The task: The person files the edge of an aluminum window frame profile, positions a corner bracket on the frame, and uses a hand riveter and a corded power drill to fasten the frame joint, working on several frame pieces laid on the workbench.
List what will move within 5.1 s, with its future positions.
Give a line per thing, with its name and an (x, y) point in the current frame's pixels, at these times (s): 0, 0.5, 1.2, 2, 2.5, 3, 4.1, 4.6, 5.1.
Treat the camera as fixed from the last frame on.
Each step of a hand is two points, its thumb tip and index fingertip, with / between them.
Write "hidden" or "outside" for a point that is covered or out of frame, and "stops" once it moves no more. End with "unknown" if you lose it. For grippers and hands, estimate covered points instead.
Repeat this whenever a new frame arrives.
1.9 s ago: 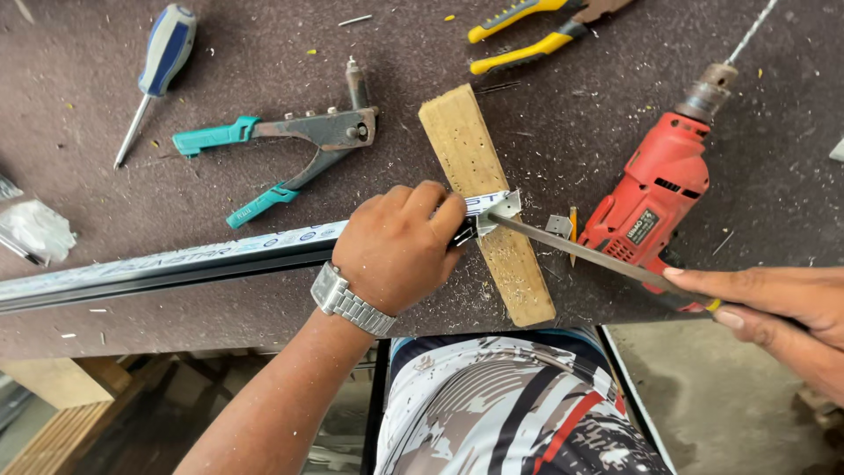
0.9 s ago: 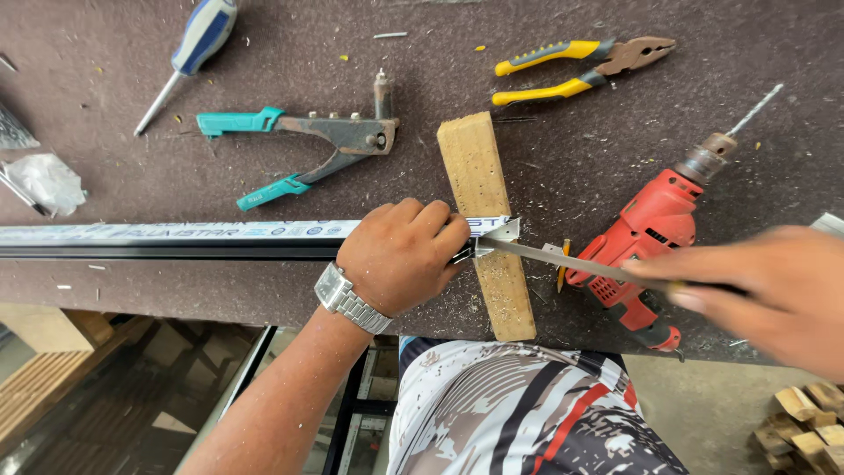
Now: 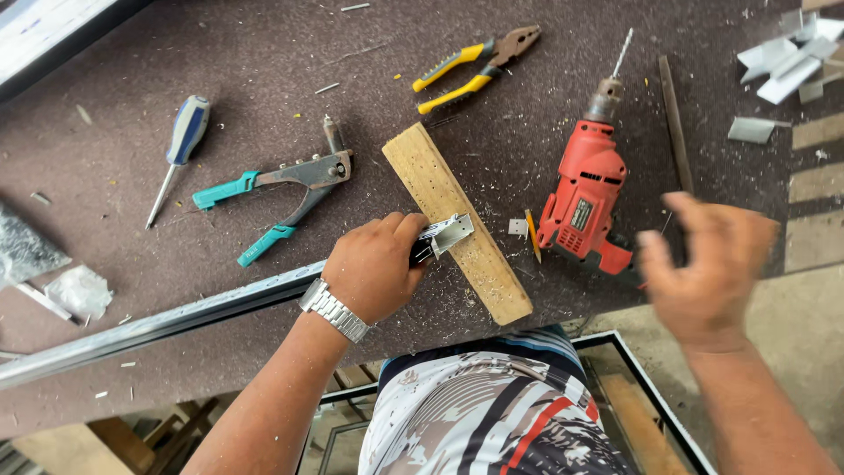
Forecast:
long black aluminum profile with white film: (185, 317) (175, 318) (216, 306) (203, 320) (207, 319) (207, 316) (224, 307) stops
small metal corner bracket: (518, 227) (515, 226) (460, 228) (466, 238) (467, 237) (467, 236) hidden hidden hidden
hand riveter with teal grips: (301, 181) (301, 181) (301, 181) (301, 181) (301, 181) (301, 181) (301, 181) (300, 176) (247, 77)
left hand: (420, 264)/(420, 229) (422, 263)/(436, 211) (437, 263)/(443, 244) (438, 261)/(447, 240) (437, 261)/(449, 239) (436, 260)/(446, 240) (102, 216)/(100, 200) outside outside
right hand: (643, 241)/(667, 208) (526, 236)/(535, 225) (476, 252)/(473, 231) (479, 250)/(473, 226) (479, 250)/(471, 224) (479, 250)/(470, 224) (383, 279)/(370, 231) (258, 234)/(286, 202) (231, 125)/(219, 65)

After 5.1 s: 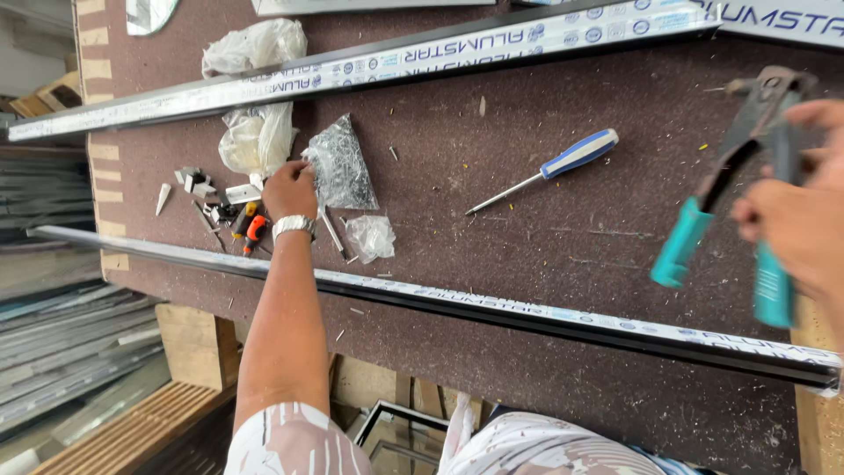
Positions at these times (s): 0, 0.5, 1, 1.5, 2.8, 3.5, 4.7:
long black aluminum profile with white film: (422, 296) (422, 296) (422, 296) (422, 296) (422, 296) (422, 296) (412, 324)
hand riveter with teal grips: (754, 145) outside outside outside outside outside outside
handful of silver rivets: hidden (451, 171) outside outside stops
left hand: (314, 150)/(308, 149) (447, 158)/(451, 155) outside outside outside outside outside
right hand: (738, 184)/(768, 132) outside outside outside outside outside outside

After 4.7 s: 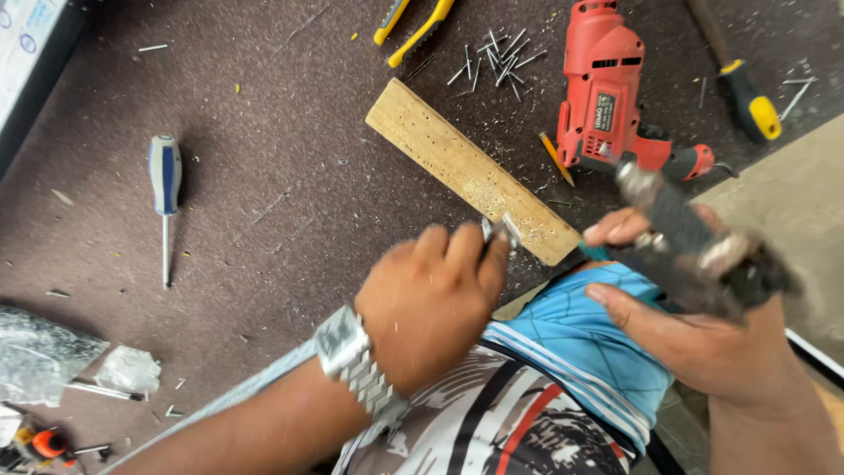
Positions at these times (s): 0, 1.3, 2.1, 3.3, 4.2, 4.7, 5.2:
long black aluminum profile with white film: (244, 389) (283, 463) (286, 453) (369, 460) (477, 451) (482, 464) (479, 470)
small metal corner bracket: (506, 231) hidden hidden (588, 365) (702, 404) (710, 415) (704, 415)
hand riveter with teal grips: (692, 257) (658, 400) (651, 385) (843, 430) (651, 464) (652, 463) (659, 455)
single silver rivet: hidden (539, 339) (533, 331) hidden (584, 370) (590, 367) hidden
left hand: (480, 286)/(496, 241) (528, 414)/(524, 376) (527, 405)/(521, 368) (515, 403)/(566, 376) (617, 449)/(642, 413) (619, 459)/(652, 425) (609, 456)/(652, 428)
right hand: (597, 300)/(617, 241) (601, 385)/(580, 339) (593, 386)/(574, 329) (727, 431)/(726, 373) outside/(630, 415) outside/(613, 419) outside/(622, 418)

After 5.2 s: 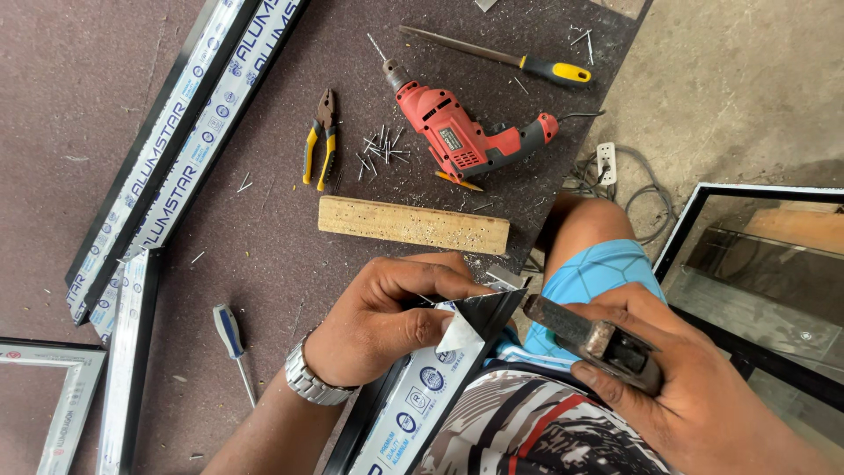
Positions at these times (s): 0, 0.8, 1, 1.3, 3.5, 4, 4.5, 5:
long black aluminum profile with white film: (415, 396) (422, 395) (420, 395) (413, 386) (385, 360) (380, 348) (369, 345) (369, 350)
small metal corner bracket: (505, 276) (511, 273) (509, 271) (506, 259) hidden (463, 219) (445, 211) (445, 218)
hand riveter with teal grips: (604, 343) (602, 346) (596, 346) (605, 323) (562, 179) (562, 280) (541, 272) (543, 271)
left hand: (449, 330)/(487, 303) (456, 324)/(494, 299) (455, 322)/(492, 297) (454, 309)/(487, 283) (445, 213)/(470, 195) (418, 262)/(446, 246) (404, 250)/(432, 239) (406, 256)/(430, 238)
right hand: (574, 372)/(569, 330) (580, 375)/(570, 307) (578, 373)/(570, 313) (548, 349)/(558, 317) (534, 252)/(526, 227) (506, 298)/(527, 271) (516, 300)/(521, 265) (507, 314)/(519, 295)

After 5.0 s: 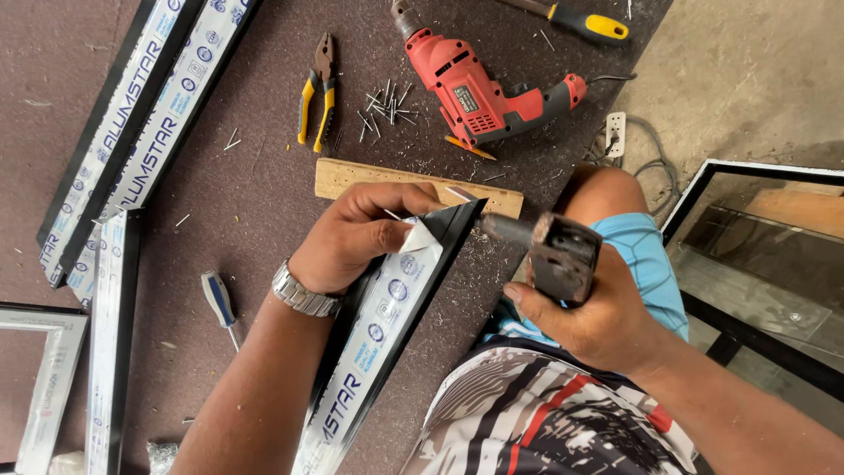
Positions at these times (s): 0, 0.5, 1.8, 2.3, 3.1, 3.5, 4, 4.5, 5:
long black aluminum profile with white film: (369, 343) (419, 208) (309, 376) (411, 239) (244, 448) (271, 449) (285, 438) (286, 426) (286, 426)
small metal corner bracket: (462, 194) (421, 201) (422, 200) (423, 211) (428, 259) (448, 290) (456, 296) (455, 289) (455, 271)
hand riveter with teal grips: (557, 253) (562, 197) (315, 121) (306, 123) stops
left hand: (414, 237)/(442, 216) (420, 228)/(408, 190) (427, 232)/(405, 204) (424, 247)/(402, 210) (435, 337)/(389, 256) (458, 374)/(410, 284) (471, 366)/(417, 292) (470, 349)/(418, 284) (463, 357)/(412, 273)
right hand: (523, 304)/(538, 283) (552, 241)/(541, 189) (343, 140)/(299, 101) (462, 140)/(448, 32) (488, 247)/(438, 197) (460, 297)/(419, 276) (460, 306)/(424, 284) (453, 299)/(421, 283) (479, 283)/(407, 239)

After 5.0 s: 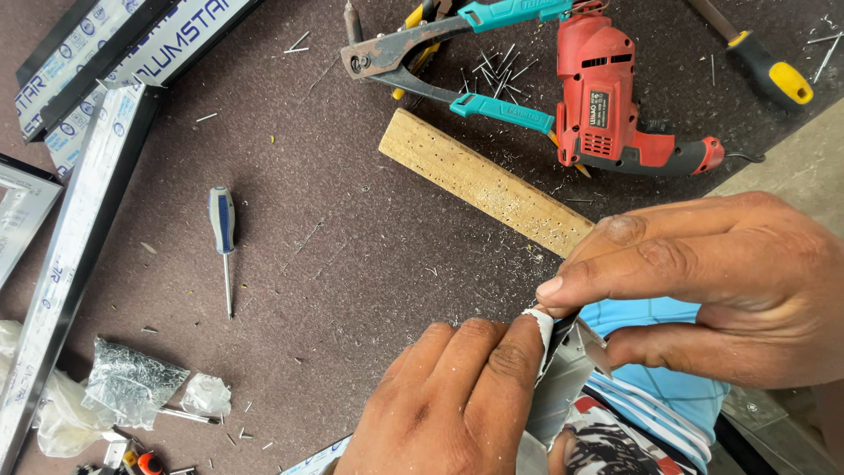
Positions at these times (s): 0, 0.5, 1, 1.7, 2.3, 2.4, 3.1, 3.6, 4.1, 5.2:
long black aluminum profile with white film: (323, 460) (306, 460) (370, 314) (362, 323) (381, 325) (384, 321) (389, 314) (382, 316) (383, 320) (307, 365)
small metal corner bracket: (589, 344) (579, 322) (499, 195) (505, 172) (523, 189) (524, 187) (525, 183) (519, 177) (519, 186) (487, 172)
red corded power drill: (597, 86) (597, 86) (599, 82) (622, 402) (619, 403) (620, 399) (615, 393) (610, 381) (612, 375) (656, 80)
left hand: (557, 443)/(522, 318) (553, 412)/(524, 296) (469, 220)/(455, 171) (459, 231)/(491, 150) (475, 247)/(507, 176) (476, 247)/(509, 174) (483, 237)/(513, 167) (478, 231)/(508, 161) (482, 237)/(513, 172) (478, 210)/(464, 139)
right hand: (615, 371)/(554, 291) (621, 334)/(572, 248) (587, 170)/(633, 38) (672, 390)/(647, 400) (674, 387)/(649, 396) (679, 387)/(651, 396) (676, 389)/(647, 406) (672, 373)/(637, 402) (679, 372)/(631, 386) (601, 150)/(651, 32)

